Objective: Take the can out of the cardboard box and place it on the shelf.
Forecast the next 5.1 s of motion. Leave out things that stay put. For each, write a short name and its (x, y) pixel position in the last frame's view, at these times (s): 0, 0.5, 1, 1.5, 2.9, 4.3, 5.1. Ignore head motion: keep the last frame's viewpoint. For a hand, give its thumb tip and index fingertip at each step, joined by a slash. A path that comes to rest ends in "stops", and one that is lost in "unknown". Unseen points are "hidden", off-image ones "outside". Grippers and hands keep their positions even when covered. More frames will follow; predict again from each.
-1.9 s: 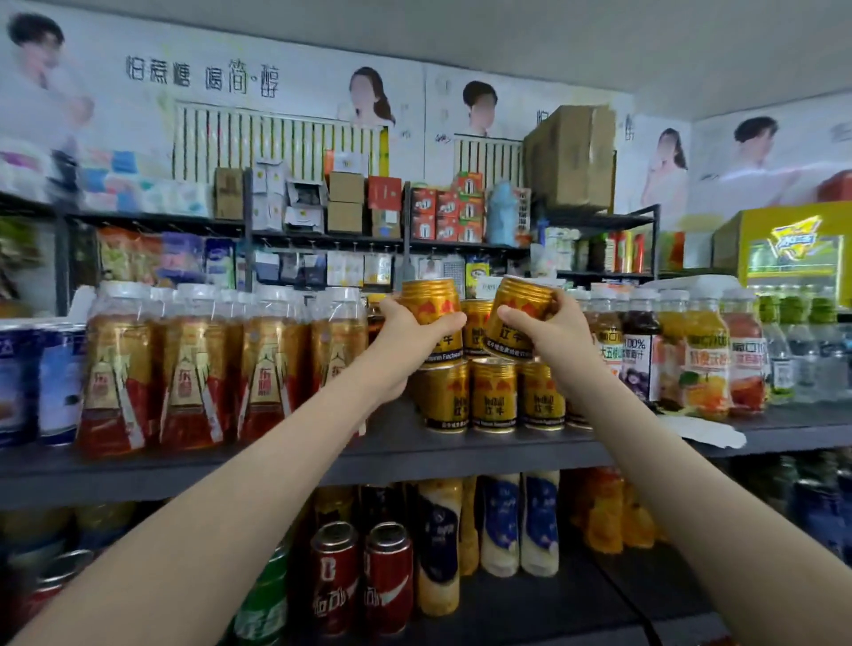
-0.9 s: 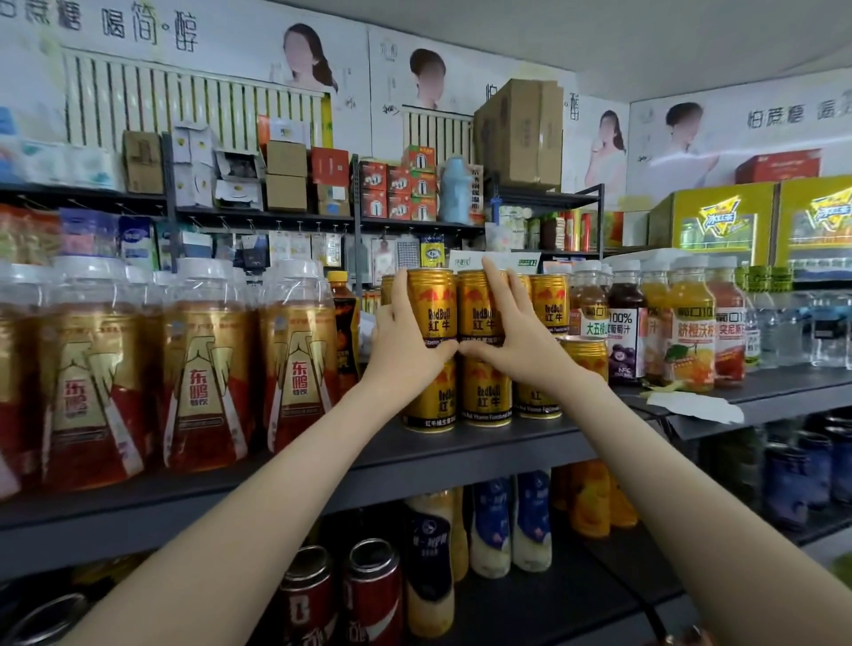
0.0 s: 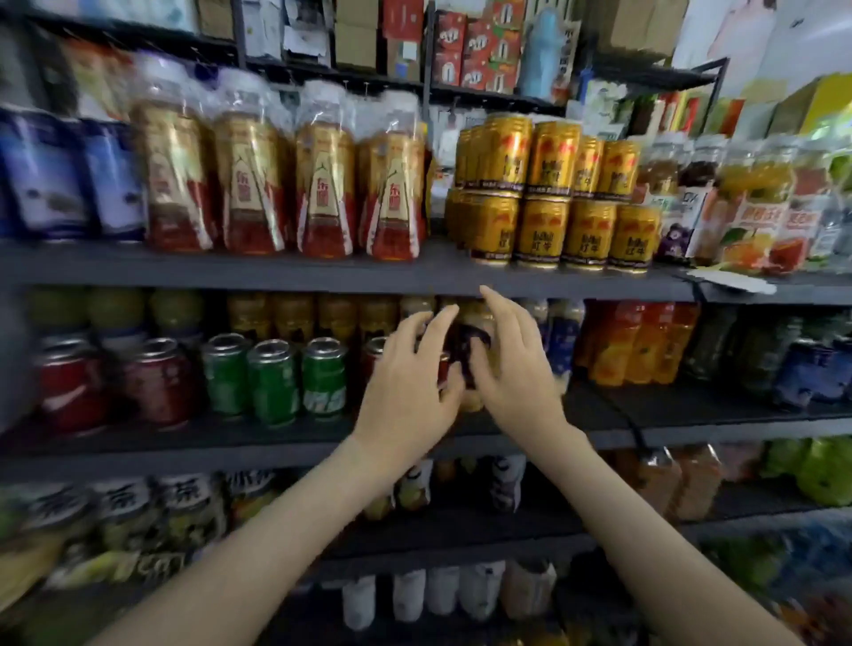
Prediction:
gold Red Bull can: hidden hidden outside outside outside outside (449, 482)
gold Red Bull can: hidden hidden outside outside outside outside (542, 528)
left hand: (460, 362)/(453, 305) outside outside outside outside outside (474, 495)/(460, 451)
right hand: (474, 338)/(484, 287) outside outside outside outside outside (546, 522)/(533, 466)

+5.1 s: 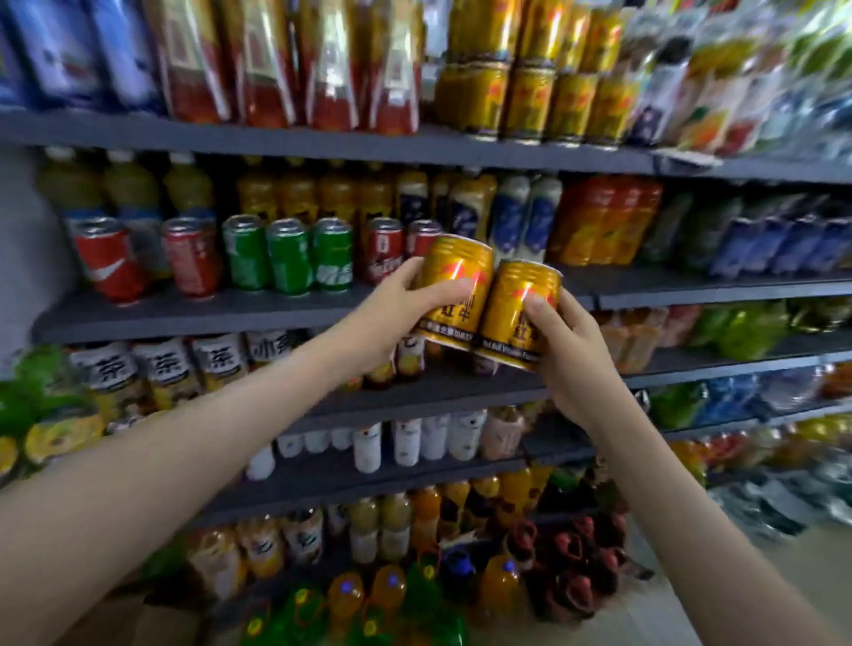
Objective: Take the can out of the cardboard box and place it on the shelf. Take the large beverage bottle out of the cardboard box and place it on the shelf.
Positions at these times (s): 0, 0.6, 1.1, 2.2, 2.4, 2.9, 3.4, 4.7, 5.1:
gold Red Bull can: (453, 290) (545, 84) (544, 50) (609, 32) (628, 39) stops
gold Red Bull can: (518, 312) (646, 68) (621, 25) (591, 31) stops
left hand: (472, 290)/(460, 270) (576, 68)/(557, 53) (577, 26)/(548, 27) (635, 21)/(616, 9) (629, 3)/outside (511, 82)/(507, 1) (503, 109)/(502, 28) outside outside
right hand: (522, 291)/(513, 278) (641, 42)/(657, 24) (610, 5)/(608, 11) (607, 56)/outside (617, 56)/(640, 4) (604, 61)/(652, 7) (602, 95)/(655, 34) outside/(29, 641) outside

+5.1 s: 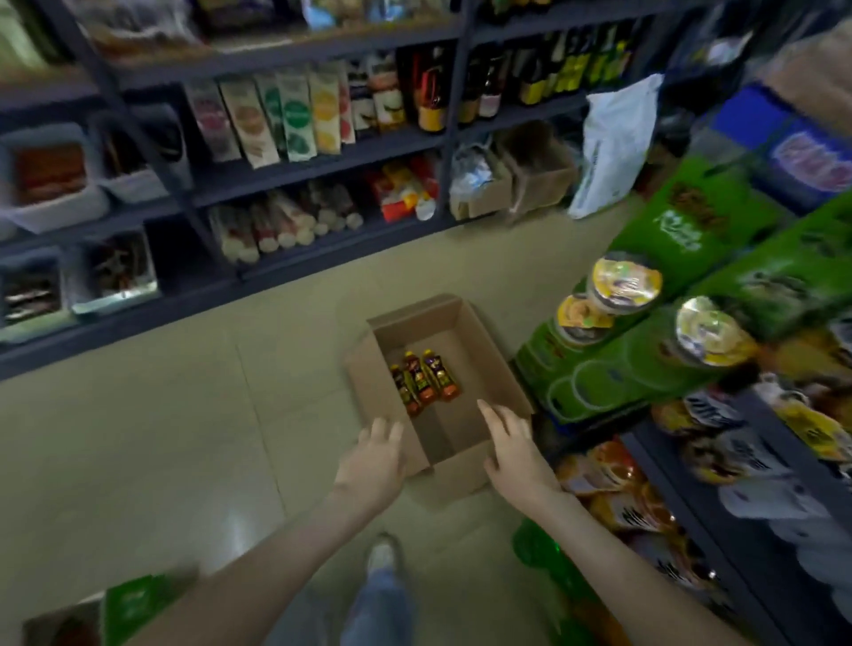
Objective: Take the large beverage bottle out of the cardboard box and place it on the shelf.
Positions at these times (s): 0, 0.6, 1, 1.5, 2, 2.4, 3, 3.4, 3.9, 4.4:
Hi-Tiger bottle with yellow cap: (418, 377) (418, 377) (418, 377) (426, 372) (434, 373) (449, 288) outside hidden hidden hidden
Hi-Tiger bottle with yellow cap: (441, 374) (441, 374) (441, 374) (458, 374) (462, 371) (488, 287) outside hidden hidden hidden
left hand: (399, 455)/(398, 425) (434, 394)/(423, 371) (434, 388)/(421, 369) (447, 382)/(437, 370) (441, 376)/(438, 358) (450, 300)/(446, 260) outside unknown
right hand: (489, 448)/(481, 393) (485, 394)/(481, 361) (445, 388)/(441, 366) (458, 390)/(452, 367) (457, 386)/(465, 351) (471, 305)/(514, 255) outside unknown

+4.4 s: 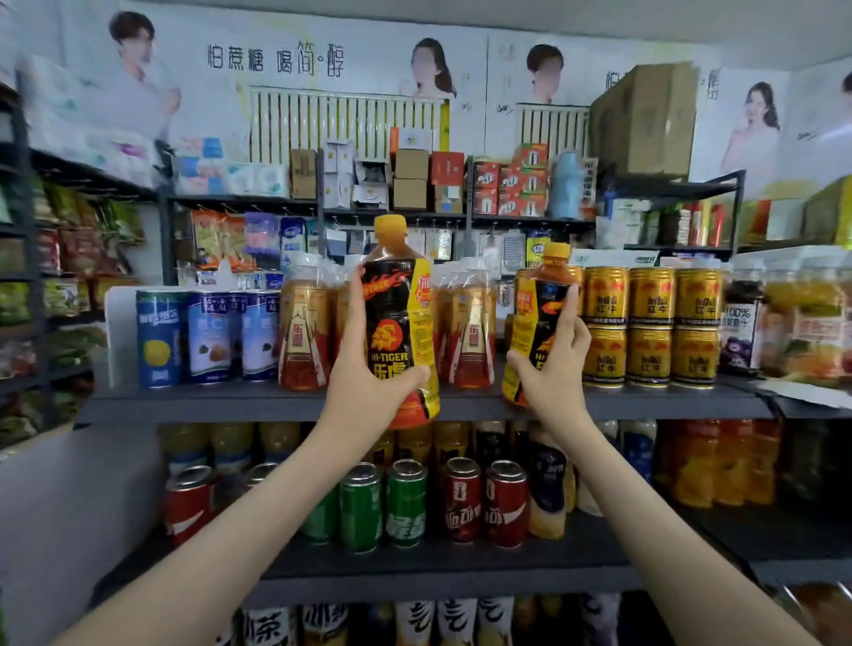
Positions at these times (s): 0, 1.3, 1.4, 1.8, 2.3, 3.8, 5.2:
Hi-Tiger bottle with yellow cap: (397, 324) (420, 295) (416, 294) (421, 295) (521, 311) (494, 311) hidden
Hi-Tiger bottle with yellow cap: (543, 328) (509, 310) (507, 309) (501, 312) (495, 277) hidden hidden
left hand: (427, 366)/(358, 264) (440, 327)/(395, 242) (437, 325)/(392, 240) (442, 329)/(398, 244) (540, 348)/(503, 261) (478, 376)/(469, 295) outside
right hand: (509, 347)/(576, 281) (509, 361)/(506, 292) (509, 358)/(507, 292) (506, 338)/(508, 284) (511, 327)/(553, 269) (494, 354)/(496, 292) outside

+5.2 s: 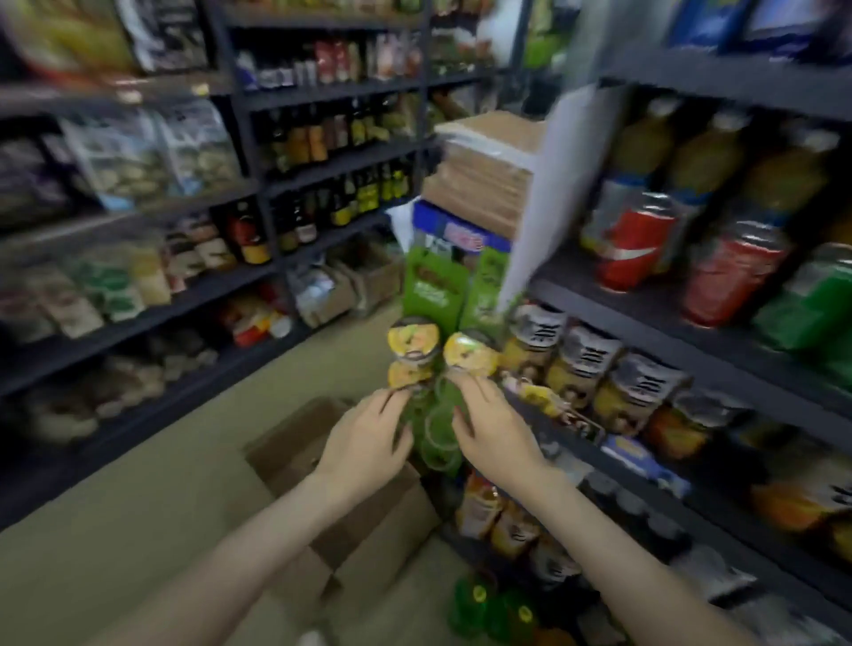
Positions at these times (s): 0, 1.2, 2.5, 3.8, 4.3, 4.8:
Hi-Tiger bottle with yellow cap: hidden (329, 473) (525, 476) hidden hidden hidden
left hand: (411, 432)/(409, 406) (303, 514)/(294, 510) (542, 483)/(547, 409) unknown
right hand: (453, 404)/(445, 367) (332, 496)/(322, 471) (499, 500)/(527, 456) unknown

